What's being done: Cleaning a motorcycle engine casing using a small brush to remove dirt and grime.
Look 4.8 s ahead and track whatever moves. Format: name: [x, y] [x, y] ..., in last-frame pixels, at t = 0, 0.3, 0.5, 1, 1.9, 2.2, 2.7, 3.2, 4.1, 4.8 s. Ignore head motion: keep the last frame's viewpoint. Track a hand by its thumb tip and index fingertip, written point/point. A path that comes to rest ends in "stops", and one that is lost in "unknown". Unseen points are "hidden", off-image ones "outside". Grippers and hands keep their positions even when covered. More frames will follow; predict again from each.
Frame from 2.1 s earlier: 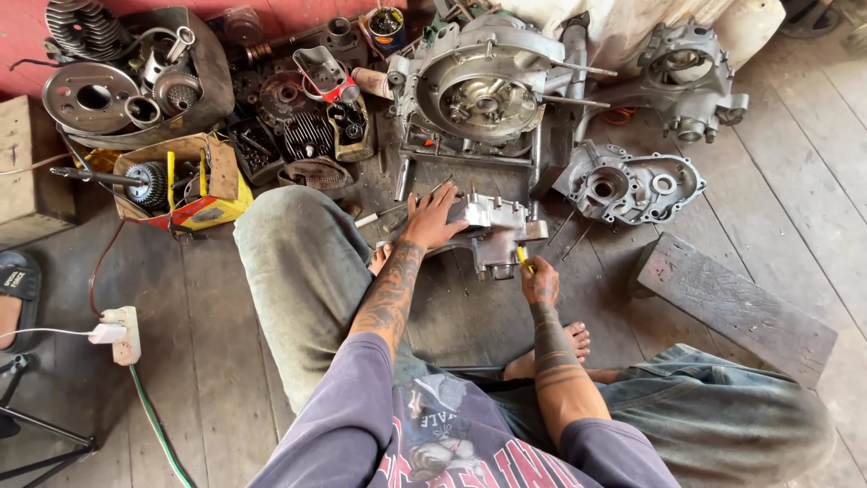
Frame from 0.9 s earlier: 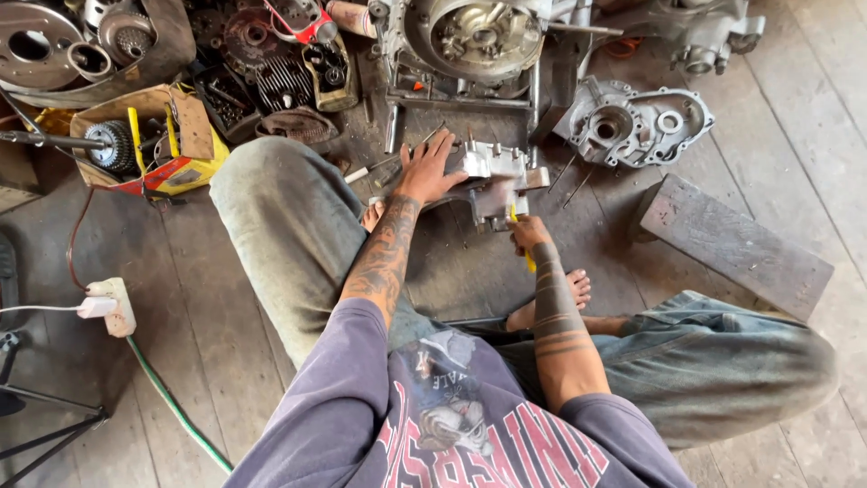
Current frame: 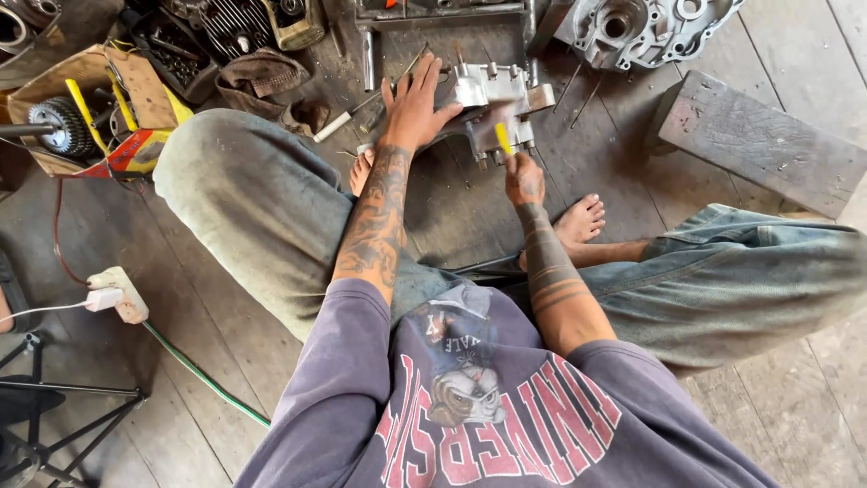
small yellow-handled brush: [505, 144] [506, 142] [501, 143] [499, 147] [494, 144] [497, 142] [517, 131] [514, 133] [499, 90] [492, 79]
right hand: [508, 157]/[513, 163] [509, 154]/[515, 164] [502, 156]/[508, 161] [501, 160]/[504, 165] [499, 155]/[497, 167] [502, 156]/[495, 164] [520, 146]/[513, 160] [516, 148]/[511, 161] [508, 101]/[504, 122] [505, 96]/[499, 79]

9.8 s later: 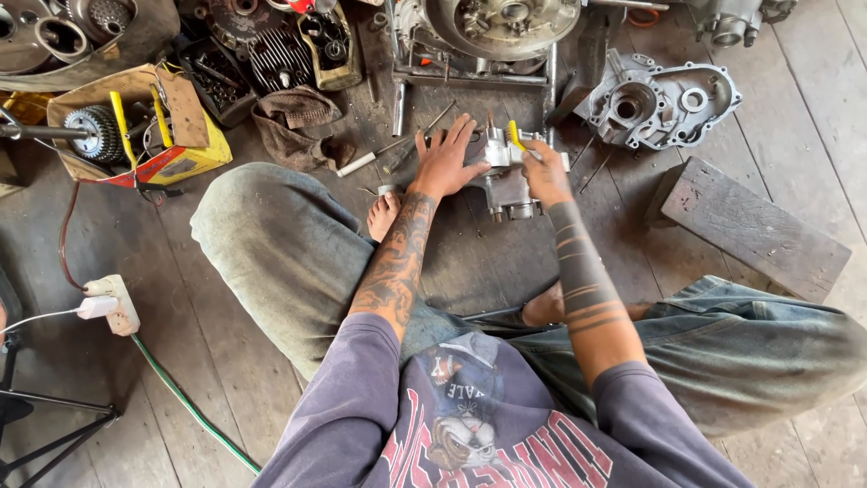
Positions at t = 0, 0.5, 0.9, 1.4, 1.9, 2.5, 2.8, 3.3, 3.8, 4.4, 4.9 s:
small yellow-handled brush: [516, 140] [519, 142] [523, 144] [517, 139] [520, 127] [517, 138] [515, 143] [512, 153] [514, 165] [534, 179] [530, 176]
right hand: [528, 152]/[519, 142] [530, 155]/[523, 146] [534, 159]/[529, 150] [521, 160]/[521, 151] [525, 147]/[526, 140] [524, 153]/[523, 149] [519, 157]/[520, 152] [516, 167]/[512, 154] [517, 180]/[515, 168] [538, 190]/[537, 179] [535, 187]/[534, 176]

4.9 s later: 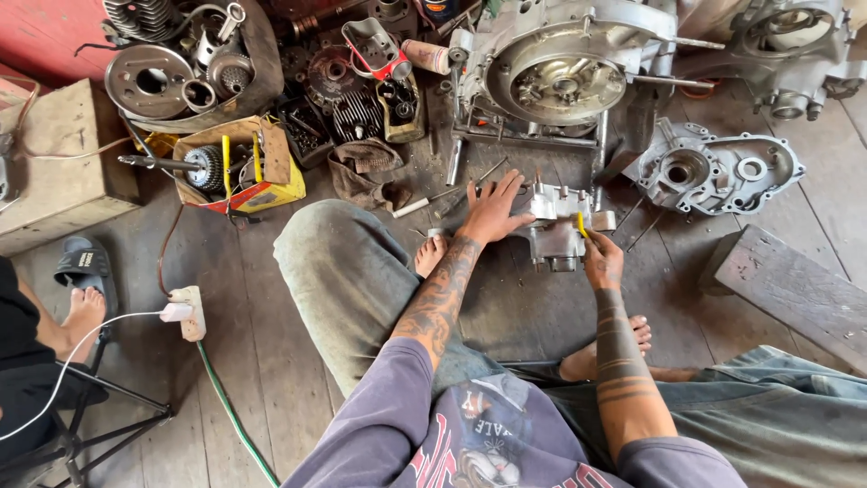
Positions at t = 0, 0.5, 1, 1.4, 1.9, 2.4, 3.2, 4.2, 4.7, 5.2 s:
small yellow-handled brush: [583, 229] [567, 240] [572, 216] [572, 215] [580, 221] [591, 230] [589, 231] [565, 221] [565, 220] [583, 226]
right hand: [588, 240]/[587, 229] [570, 241]/[568, 234] [580, 223]/[581, 221] [578, 223]/[578, 220] [588, 225]/[587, 221] [595, 232]/[597, 231] [591, 233]/[594, 232] [571, 228]/[568, 227] [572, 226]/[570, 223] [590, 232]/[592, 230]

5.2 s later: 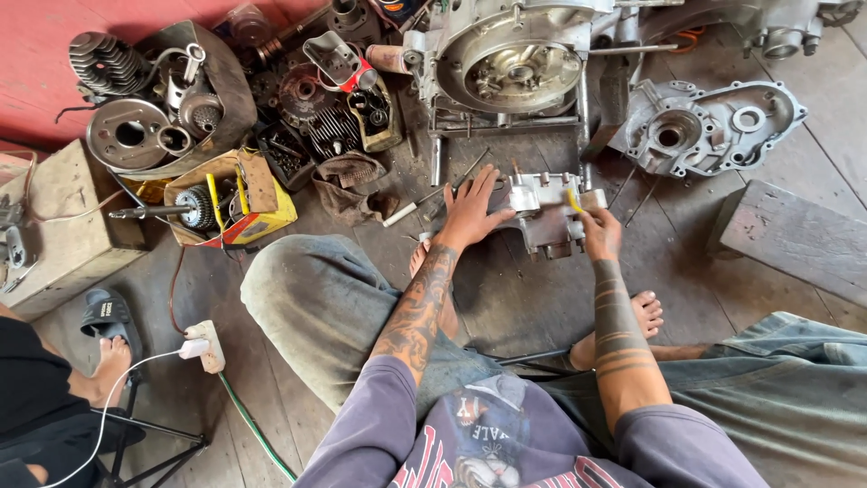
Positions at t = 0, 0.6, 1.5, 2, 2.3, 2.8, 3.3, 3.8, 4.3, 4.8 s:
small yellow-handled brush: [576, 206] [573, 209] [555, 202] [550, 204] [565, 208] [552, 201] [557, 211] [578, 215] [567, 218] [539, 214]
right hand: [583, 212]/[586, 209] [578, 215]/[579, 214] [562, 210]/[564, 207] [556, 211]/[554, 209] [569, 215]/[573, 213] [557, 211]/[558, 206] [561, 215]/[563, 213] [581, 221]/[586, 216] [569, 226]/[572, 222] [545, 222]/[546, 221]

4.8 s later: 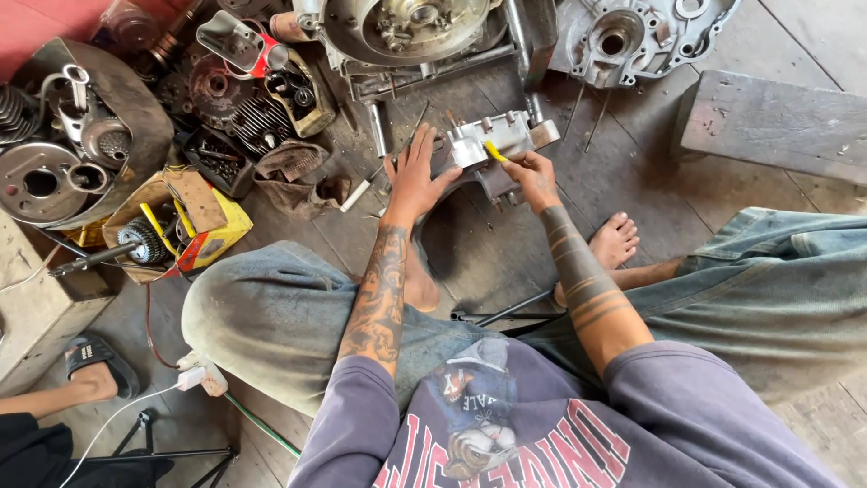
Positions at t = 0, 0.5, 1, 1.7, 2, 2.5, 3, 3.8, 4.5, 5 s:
small yellow-handled brush: [497, 156] [504, 146] [498, 153] [504, 150] [508, 157] [508, 158] [511, 143] [502, 144] [505, 170] [501, 150]
left hand: [462, 168]/[435, 129] [461, 167]/[433, 129] [469, 166]/[440, 128] [476, 157]/[446, 121] [474, 155]/[445, 120] [475, 156]/[447, 120] [470, 154]/[443, 120] [469, 166]/[441, 128] stops
right hand: [505, 163]/[506, 161] [514, 151]/[514, 154] [515, 168]/[511, 158] [510, 159]/[510, 152] [514, 166]/[516, 160] [513, 172]/[518, 170] [523, 153]/[518, 146] [518, 155]/[512, 146] [518, 182]/[515, 175] [510, 161]/[508, 156]

